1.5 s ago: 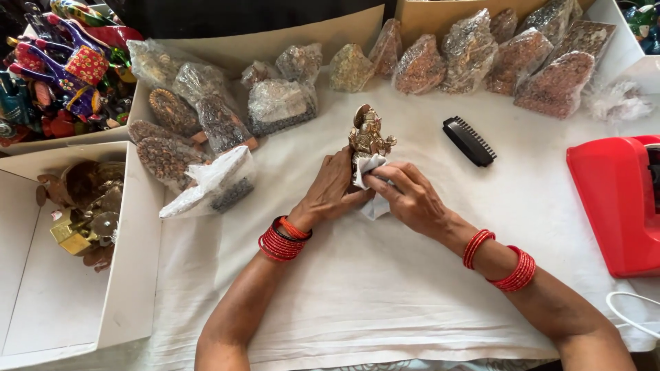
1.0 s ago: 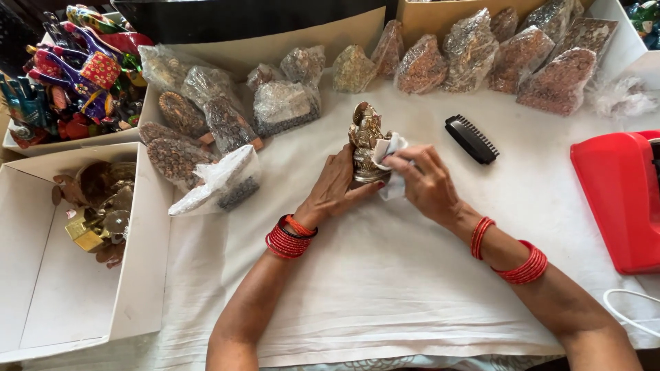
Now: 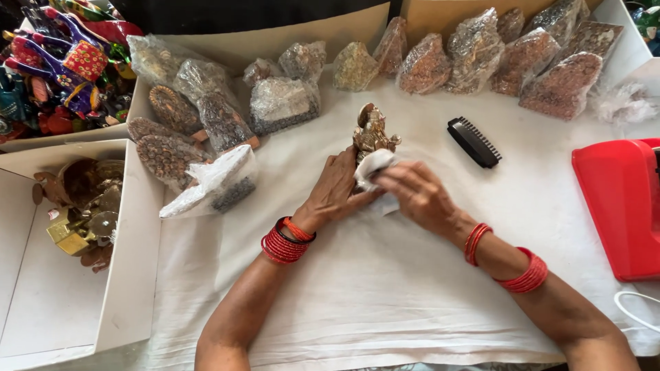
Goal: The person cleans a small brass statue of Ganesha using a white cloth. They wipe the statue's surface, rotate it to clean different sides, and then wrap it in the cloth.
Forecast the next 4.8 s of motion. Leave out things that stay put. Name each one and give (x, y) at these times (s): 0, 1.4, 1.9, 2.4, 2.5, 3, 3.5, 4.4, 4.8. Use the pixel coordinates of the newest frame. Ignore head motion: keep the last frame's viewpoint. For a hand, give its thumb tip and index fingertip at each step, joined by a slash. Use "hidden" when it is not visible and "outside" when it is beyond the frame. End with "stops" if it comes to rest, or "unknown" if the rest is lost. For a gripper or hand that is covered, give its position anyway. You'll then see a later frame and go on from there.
white cloth: (376, 177) (387, 178) (387, 177) (398, 173) (395, 172) (370, 178) stops
right hand: (387, 185)/(377, 177) (399, 179)/(389, 170) (398, 177)/(390, 170) (408, 165)/(400, 157) (405, 165)/(398, 158) (383, 182)/(373, 173) (379, 193)/(365, 186) (388, 187)/(374, 181) (387, 186)/(373, 180)

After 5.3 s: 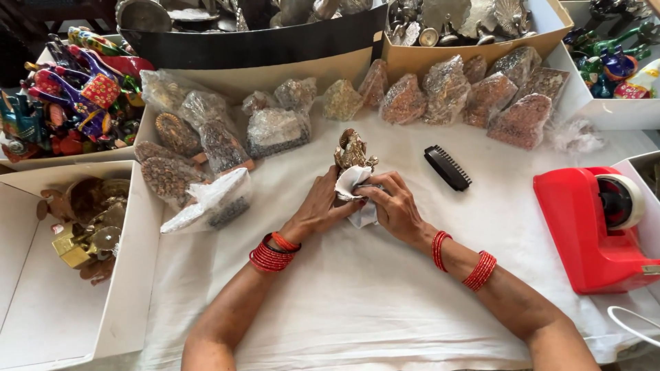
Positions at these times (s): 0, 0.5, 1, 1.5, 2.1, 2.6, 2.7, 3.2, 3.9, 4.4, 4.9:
small brass Ganesha statue: (353, 162) (353, 161) (354, 160) (352, 160) (359, 167) (363, 166) (365, 167) (362, 165) (353, 163) (363, 170) (364, 170)
white cloth: (356, 193) (356, 191) (349, 191) (365, 191) (366, 198) (359, 199) (361, 200) (360, 197) (374, 194) (349, 203) (345, 203)
left hand: (361, 203)/(358, 170) (362, 201)/(356, 169) (358, 204)/(359, 175) (362, 203)/(352, 171) (369, 209)/(357, 174) (369, 214)/(359, 177) (368, 213)/(359, 174) (367, 212)/(356, 174) (366, 197)/(355, 168) (368, 216)/(362, 173) (364, 219)/(361, 176)
right hand: (372, 195)/(359, 190) (372, 195)/(359, 189) (365, 203)/(348, 193) (380, 191)/(369, 187) (377, 206)/(365, 194) (380, 205)/(362, 198) (383, 207)/(365, 201) (376, 205)/(361, 197) (379, 203)/(370, 188) (362, 216)/(352, 204) (360, 220)/(348, 207)

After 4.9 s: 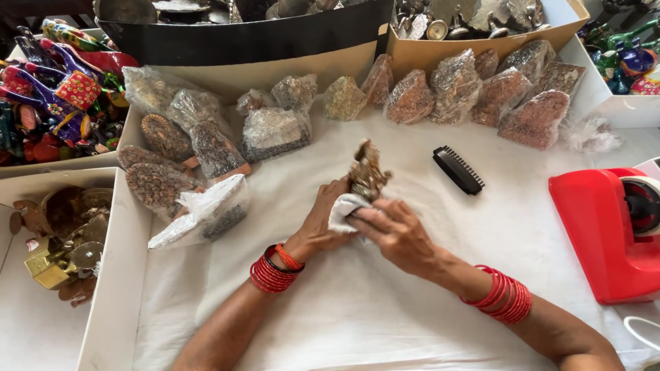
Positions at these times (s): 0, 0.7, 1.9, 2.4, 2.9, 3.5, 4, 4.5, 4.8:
small brass Ganesha statue: (367, 177) (354, 175) (361, 171) (357, 170) (363, 174) (361, 177) (358, 172) (353, 167) (352, 167)
white cloth: (349, 213) (376, 200) (367, 208) (397, 180) (396, 186) (383, 199) (378, 211) (381, 207) (380, 213)
left hand: (369, 230)/(364, 183) (368, 214)/(353, 175) (369, 218)/(357, 182) (366, 204)/(357, 173) (367, 218)/(354, 175) (365, 221)/(355, 175) (361, 210)/(348, 168) (351, 201)/(346, 168) (352, 199)/(346, 167)
right hand: (364, 231)/(352, 218) (388, 208)/(377, 193) (373, 216)/(362, 204) (409, 185)/(401, 178) (389, 192)/(394, 177) (392, 195)/(388, 175) (390, 203)/(380, 184) (396, 201)/(383, 186) (394, 204)/(384, 193)

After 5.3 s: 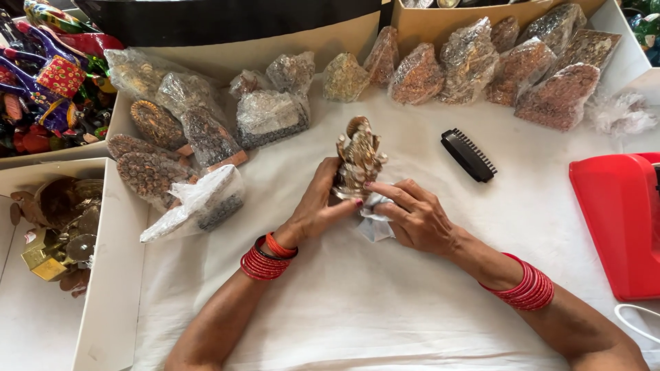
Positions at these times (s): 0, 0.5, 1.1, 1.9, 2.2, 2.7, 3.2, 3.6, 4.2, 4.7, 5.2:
small brass Ganesha statue: (358, 161) (365, 174) (367, 173) (344, 175) (345, 175) (350, 177) (354, 160) (355, 157) (357, 155) (358, 152) (356, 162)
white cloth: (374, 218) (381, 217) (379, 220) (378, 214) (383, 212) (391, 199) (391, 201) (389, 201) (391, 197) (388, 191) (394, 180)
left hand: (357, 203)/(350, 157) (371, 216)/(351, 157) (367, 216)/(352, 155) (329, 193)/(334, 147) (339, 197)/(342, 150) (355, 201)/(348, 160) (356, 182)/(343, 162) (351, 175)/(344, 162) (345, 170)/(343, 160) (358, 187)/(345, 166) (357, 185)/(338, 164)
right hand: (386, 212)/(379, 207) (390, 214)/(382, 210) (389, 214)/(380, 210) (389, 207)/(382, 200) (395, 201)/(386, 196) (405, 185)/(394, 178) (404, 185)/(394, 177) (404, 185)/(394, 177) (407, 182)/(397, 171) (404, 195)/(391, 180) (410, 176)/(402, 152)

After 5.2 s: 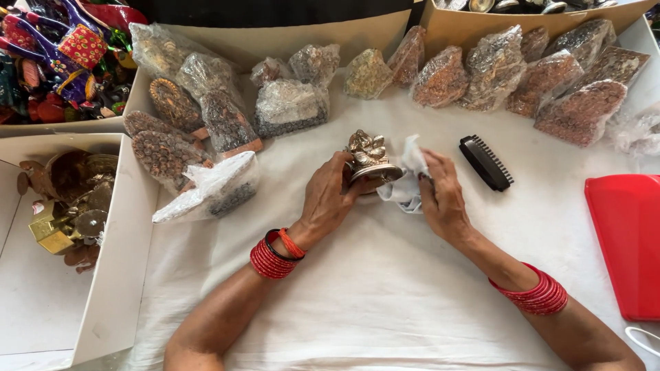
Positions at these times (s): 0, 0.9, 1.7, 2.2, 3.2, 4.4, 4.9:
small brass Ganesha statue: (370, 159) (385, 175) (389, 185) (388, 182) (379, 186) (384, 184) (388, 189)
white cloth: (406, 180) (394, 202) (416, 207) (405, 209) (412, 203) (406, 206) (406, 199)
left hand: (369, 182)/(353, 159) (376, 217)/(374, 222) (371, 209)/(370, 213) (350, 189)/(358, 177) (377, 216)/(362, 174) (385, 212)/(364, 177) (394, 222)/(367, 182)
right hand: (423, 178)/(417, 153) (391, 216)/(386, 210) (417, 193)/(411, 171) (413, 193)/(407, 171) (422, 214)/(424, 219) (405, 212)/(412, 208) (408, 205)/(409, 195)

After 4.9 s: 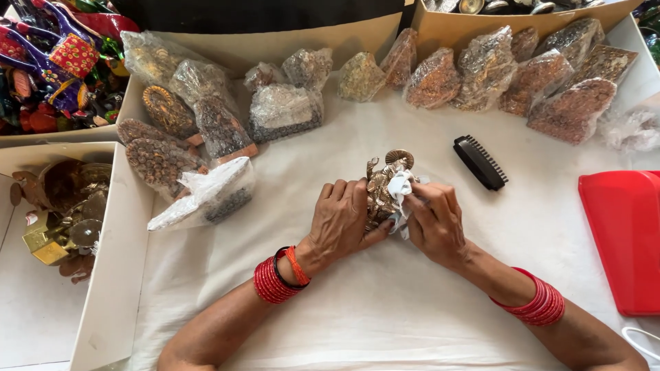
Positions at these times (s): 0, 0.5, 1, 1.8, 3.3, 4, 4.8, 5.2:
small brass Ganesha statue: (384, 190) (383, 187) (384, 190) (385, 192) (361, 216) (361, 216) (360, 207) (359, 206)
white cloth: (401, 199) (415, 202) (409, 195) (410, 198) (400, 209) (340, 320) (328, 273) (328, 272)
left hand: (390, 222)/(363, 183) (389, 220)/(362, 182) (394, 225)/(363, 186) (390, 224)/(364, 185) (386, 265)/(378, 203) (368, 338)/(370, 322) (336, 213)/(334, 208) (335, 212)/(334, 212)
right hand: (404, 205)/(405, 195) (420, 203)/(424, 204) (411, 199)/(413, 195) (403, 211)/(418, 209) (404, 224)/(397, 218) (439, 245)/(439, 256) (399, 211)/(394, 223) (385, 229)/(377, 223)

